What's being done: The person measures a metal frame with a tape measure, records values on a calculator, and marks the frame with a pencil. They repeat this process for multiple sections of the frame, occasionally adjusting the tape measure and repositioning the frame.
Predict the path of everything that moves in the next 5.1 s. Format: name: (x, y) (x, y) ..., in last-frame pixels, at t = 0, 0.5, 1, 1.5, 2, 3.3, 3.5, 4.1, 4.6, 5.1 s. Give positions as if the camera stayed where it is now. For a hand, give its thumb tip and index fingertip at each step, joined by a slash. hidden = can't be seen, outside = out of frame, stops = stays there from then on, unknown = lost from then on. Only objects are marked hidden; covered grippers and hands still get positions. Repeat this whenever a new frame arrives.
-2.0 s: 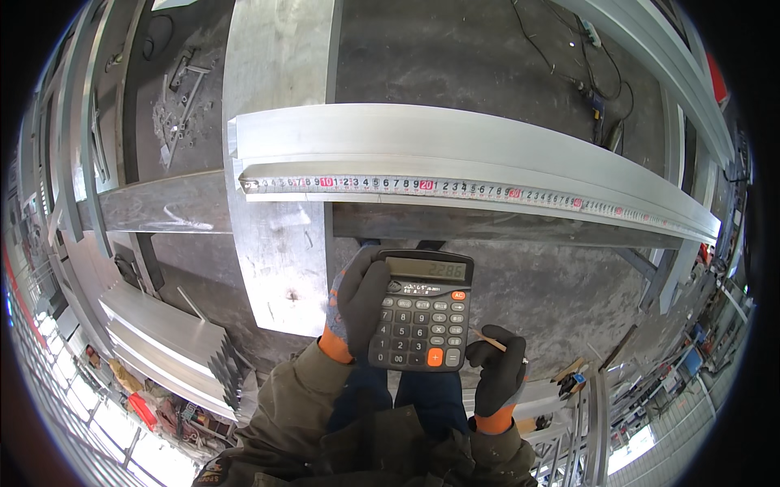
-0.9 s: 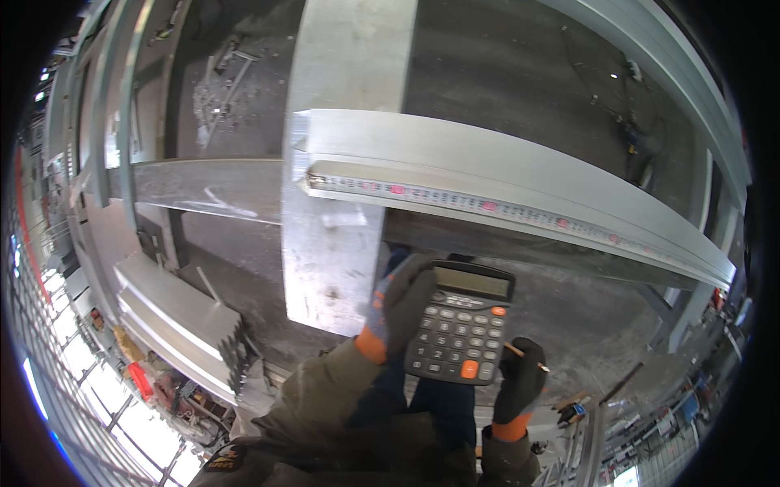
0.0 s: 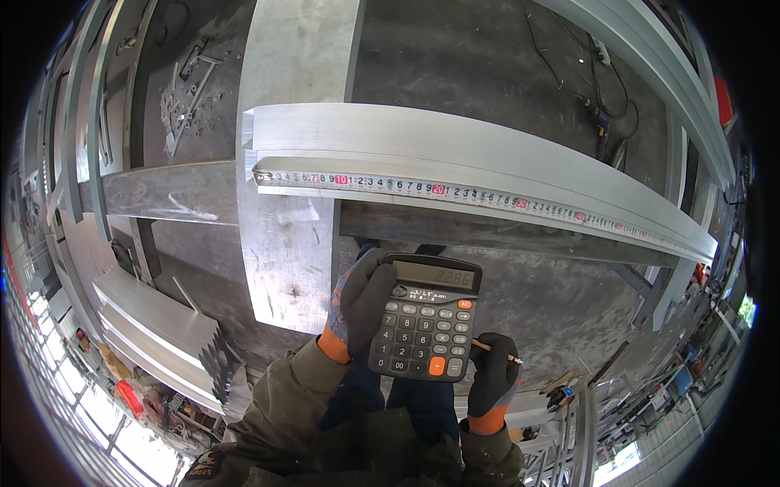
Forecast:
black calculator with orange keys: (427, 318) (431, 317) (433, 314) (435, 311) (444, 302) (436, 296) (436, 298) (444, 299) (463, 304) (448, 268)
wooden pencil: (496, 352) (497, 353) (497, 351) (498, 349) (559, 295) (491, 252) (494, 248) (534, 266) (543, 276) (540, 330)
left hand: (390, 271)/(402, 263) (393, 272)/(403, 263) (393, 266)/(406, 258) (394, 263)/(411, 258) (422, 271)/(418, 216) (423, 264)/(424, 200) (419, 267)/(423, 205) (422, 264)/(421, 205) (414, 259)/(407, 195) (399, 227)/(405, 214)
right hand: (497, 342)/(480, 338) (497, 342)/(482, 339) (500, 340)/(482, 338) (498, 339)/(483, 337) (553, 286)/(554, 273) (481, 241)/(480, 226) (485, 238)/(485, 222) (525, 258)/(522, 253) (555, 268)/(532, 268) (546, 320)/(532, 321)

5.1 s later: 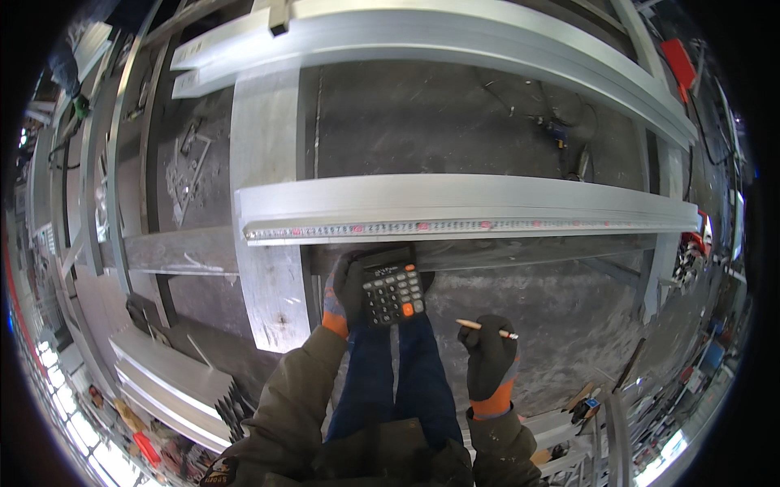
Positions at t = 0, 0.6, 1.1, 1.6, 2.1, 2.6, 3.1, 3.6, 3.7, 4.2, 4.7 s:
black calculator with orange keys: (391, 287) (368, 256) (379, 267) stops
wooden pencil: (486, 329) (496, 380) (562, 383) (633, 341) (645, 307) (652, 292) (658, 277) (646, 274) (647, 274) (646, 271) (652, 277)
black utility knife: hidden hidden hidden hidden hidden hidden (668, 282) (664, 274) (662, 274) (667, 271) (664, 266)
left hand: (359, 264)/(365, 254) (328, 231)/(328, 223) (536, 384)/(540, 369) (640, 322)/(637, 323) (647, 308)/(641, 307) (646, 324)/(642, 323) (662, 279)/(658, 275) (651, 275)/(647, 270) (652, 274)/(649, 269) (650, 272)/(647, 268) (656, 276)/(651, 272)
right hand: (489, 319)/(478, 323) (496, 379)/(493, 372) (581, 402)/(578, 392) (639, 341)/(634, 335) (650, 243)/(644, 237) (635, 239)/(634, 233) (672, 295)/(668, 291) (670, 284)/(664, 278) (669, 281)/(662, 278) (669, 280)/(664, 277) (668, 276)/(667, 273)

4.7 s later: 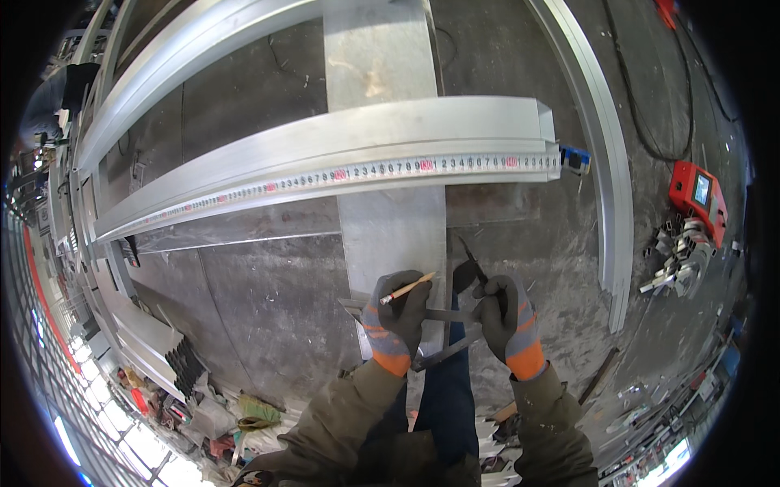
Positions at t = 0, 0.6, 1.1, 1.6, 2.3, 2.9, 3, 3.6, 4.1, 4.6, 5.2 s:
wooden pencil: (407, 287) (416, 298) (420, 303) stops
black utility knife: (475, 268) (461, 281) (460, 279) (459, 279) stops
right hand: (488, 293)/(486, 285) (473, 294)/(474, 282) (474, 293)/(477, 280) (470, 294)/(474, 281) (472, 294)/(475, 280) (469, 296)/(472, 282) (471, 293)/(475, 280) (470, 292)/(474, 281) (467, 296)/(471, 283) stops

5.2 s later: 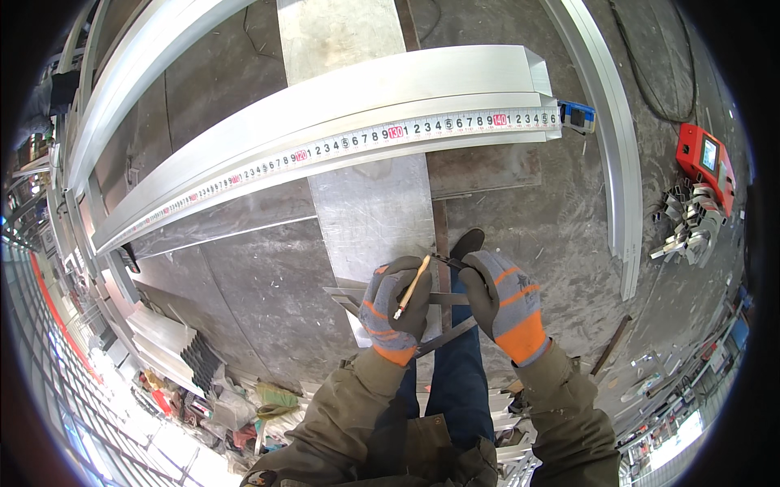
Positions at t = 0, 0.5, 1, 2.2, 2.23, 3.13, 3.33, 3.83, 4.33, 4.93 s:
black calculator with orange keys: (128, 258) (128, 258) (128, 258) (128, 258) (128, 258) (128, 258) (128, 258) (128, 258) (128, 258) (176, 237)
wooden pencil: (412, 287) (417, 287) (501, 335) (468, 346) (461, 347) (250, 434) (210, 430) (170, 410) (127, 308) (168, 344)
black utility knife: (455, 263) (458, 257) (545, 230) (509, 166) (509, 166) hidden hidden hidden hidden hidden
left hand: (426, 276)/(416, 270) (426, 281)/(418, 273) (507, 333)/(510, 317) (487, 345)/(480, 331) (481, 346)/(473, 331) (254, 437)/(254, 432) (210, 432)/(211, 427) (162, 403)/(164, 398) (129, 321)/(129, 310) (167, 226)/(168, 220)
right hand: (467, 278)/(472, 258) (474, 274)/(475, 256) (546, 247)/(530, 256) (529, 166)/(533, 139) (529, 176)/(534, 149) unknown

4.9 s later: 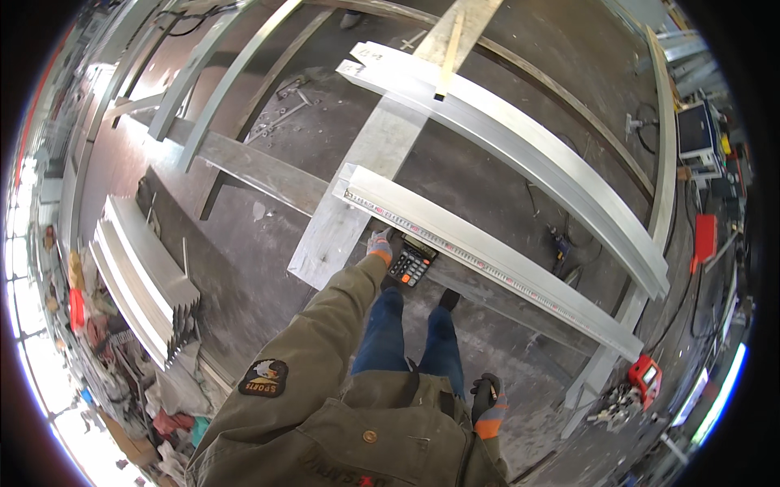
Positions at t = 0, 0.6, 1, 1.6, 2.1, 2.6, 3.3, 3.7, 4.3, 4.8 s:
black calculator with orange keys: (412, 262) (398, 271) (438, 386) (426, 430) (421, 416) (415, 401) (406, 397) (407, 397) (405, 400) (413, 389)
wooden pencil: (494, 391) (478, 403) (513, 420) (491, 437) (481, 426) (454, 427) (448, 423) (448, 422) (447, 423) hidden
left hand: (398, 236)/(393, 228) (387, 248)/(390, 242) (411, 350)/(418, 340) (412, 388)/(427, 380) (409, 418)/(425, 389) (412, 429)/(432, 383) (409, 419)/(423, 384) (404, 411)/(423, 380) (404, 422)/(423, 392) (391, 368)/(411, 346)
right hand: (486, 381)/(483, 375) (473, 391)/(470, 386) (508, 406)/(504, 393) (486, 421)/(485, 401) (468, 420)/(482, 392) (432, 427)/(458, 390) (424, 427)/(449, 391) (422, 426)/(448, 390) (421, 424)/(446, 390) (425, 417)/(443, 398)

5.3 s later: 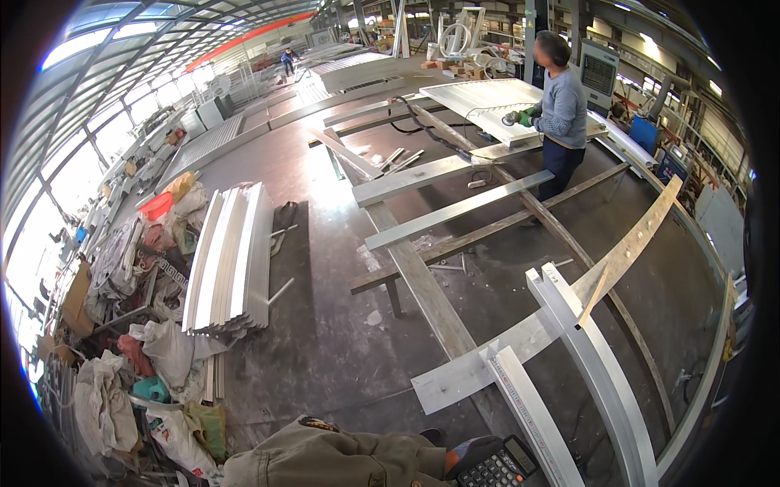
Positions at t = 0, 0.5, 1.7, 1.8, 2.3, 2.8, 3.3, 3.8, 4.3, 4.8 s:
black calculator with orange keys: (497, 466) (498, 468) (490, 474) (490, 473) (491, 474) (493, 474) (502, 454) (516, 464) (505, 484) outside
left hand: (499, 444)/(507, 450) (493, 442)/(504, 441) (497, 484)/(514, 463) (497, 484)/(514, 462) (496, 486)/(513, 468) (489, 453)/(502, 446) (498, 436)/(511, 437) (513, 443)/(522, 444) (493, 457)/(502, 452) outside/(543, 475)
right hand: outside/(512, 475) outside/(516, 475) outside outside outside outside outside/(515, 479) outside/(514, 477) outside outside

